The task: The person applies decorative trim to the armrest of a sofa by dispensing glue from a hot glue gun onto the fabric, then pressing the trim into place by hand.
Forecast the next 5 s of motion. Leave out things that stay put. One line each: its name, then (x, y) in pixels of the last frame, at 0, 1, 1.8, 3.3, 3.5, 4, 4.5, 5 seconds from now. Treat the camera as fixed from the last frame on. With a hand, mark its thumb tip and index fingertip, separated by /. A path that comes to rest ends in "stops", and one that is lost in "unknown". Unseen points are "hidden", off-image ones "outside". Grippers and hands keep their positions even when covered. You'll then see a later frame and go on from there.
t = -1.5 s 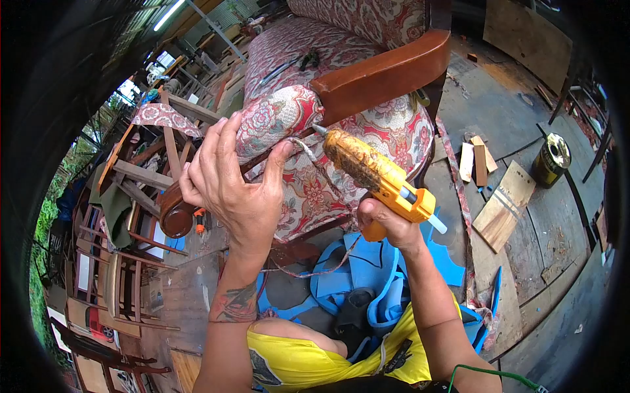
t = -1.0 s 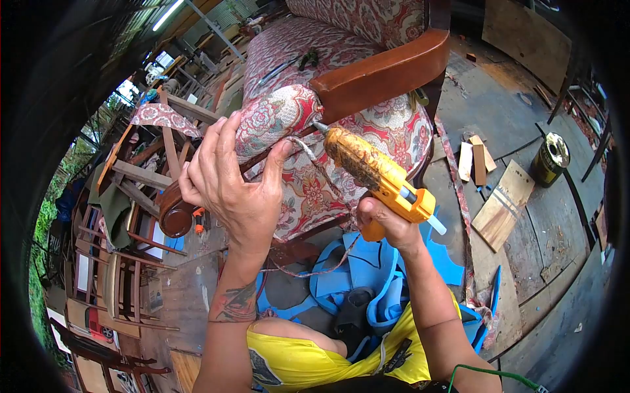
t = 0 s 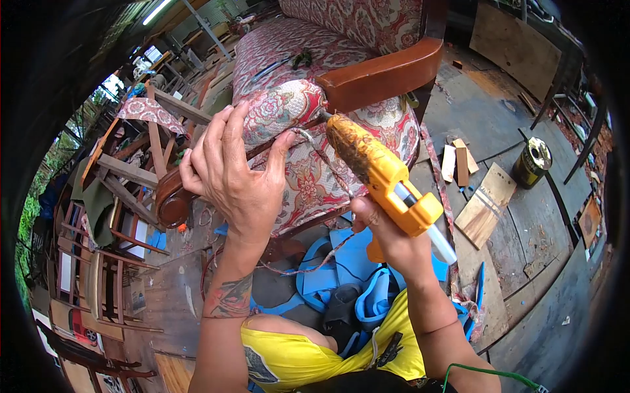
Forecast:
yellow hot glue gun: (382, 175) (446, 242) stops
floral fabric trim cord: (340, 183) (342, 189) (317, 135) (345, 182) stops
right hand: (348, 210)/(356, 202) (421, 184)/(421, 177) (332, 151)/(320, 132) (345, 132)/(319, 118) (347, 129)/(317, 118) (345, 124)/(313, 117) (350, 129)/(316, 119) (345, 130)/(315, 118)

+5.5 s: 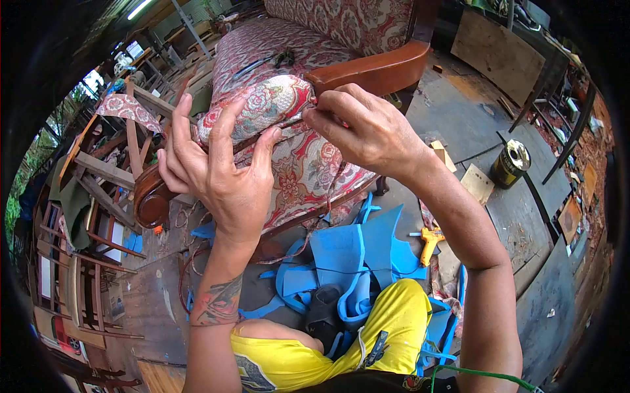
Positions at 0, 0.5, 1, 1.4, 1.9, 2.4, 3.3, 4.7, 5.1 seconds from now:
left hand: (272, 132)/(242, 99) (281, 153)/(291, 134) (285, 155)/(294, 122) (286, 155)/(293, 124) (288, 155)/(295, 124) (300, 153)/(298, 121) (308, 149)/(300, 120) (308, 150)/(296, 122) (305, 153)/(288, 132)
right hand: (331, 129)/(306, 112) (329, 131)/(307, 113) (330, 135)/(315, 112) (330, 135)/(315, 112) (330, 134)/(315, 112) (335, 134)/(321, 107) (331, 127)/(321, 108) (327, 138)/(307, 120) (328, 134)/(306, 117)

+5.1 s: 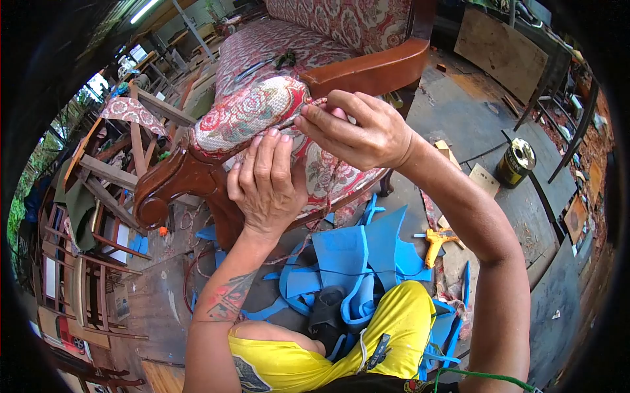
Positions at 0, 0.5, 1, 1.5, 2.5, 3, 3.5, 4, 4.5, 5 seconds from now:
left hand: (303, 155)/(284, 134) (298, 157)/(281, 128) (296, 155)/(284, 127) (300, 158)/(278, 130) (297, 162)/(279, 130) (291, 162)/(278, 130) (298, 160)/(279, 130) (293, 159)/(282, 129) (297, 159)/(284, 128) (298, 158)/(285, 128)

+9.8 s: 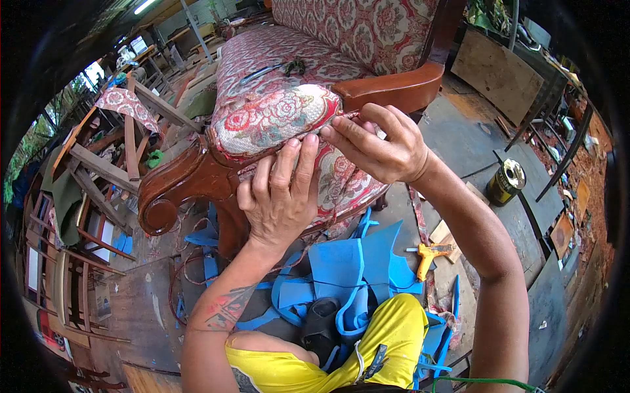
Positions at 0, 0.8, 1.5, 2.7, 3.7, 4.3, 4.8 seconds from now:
right hand: (350, 144)/(327, 129) (355, 138)/(324, 130) (351, 143)/(326, 129) (344, 141)/(317, 133) (342, 136)/(313, 130) (349, 143)/(324, 132) (351, 143)/(324, 129)

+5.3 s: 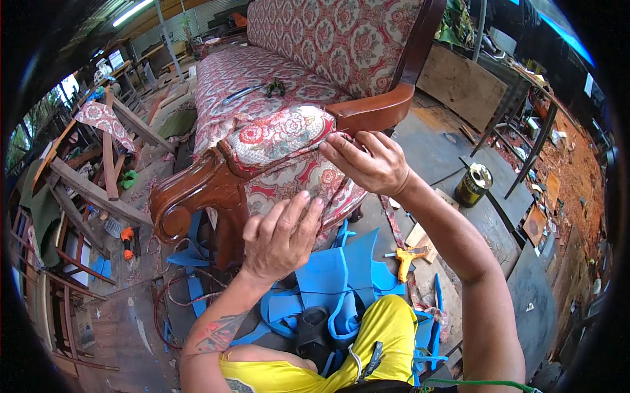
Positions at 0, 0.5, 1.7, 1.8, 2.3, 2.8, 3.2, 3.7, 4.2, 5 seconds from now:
left hand: (313, 222)/(317, 199) (284, 224)/(287, 208) (291, 220)/(290, 206) (292, 220)/(292, 205) (297, 222)/(302, 201) (317, 246)/(353, 249) (339, 275)/(362, 272) (344, 281)/(368, 274) (336, 278)/(359, 273) (340, 283)/(356, 266)
right hand: (342, 157)/(319, 144) (344, 158)/(320, 145) (352, 156)/(322, 145) (353, 158)/(322, 145) (356, 161)/(332, 149) (356, 261)/(355, 250) (359, 282)/(365, 280) (368, 277)/(368, 282) (364, 276)/(366, 279) (367, 269)/(363, 275)

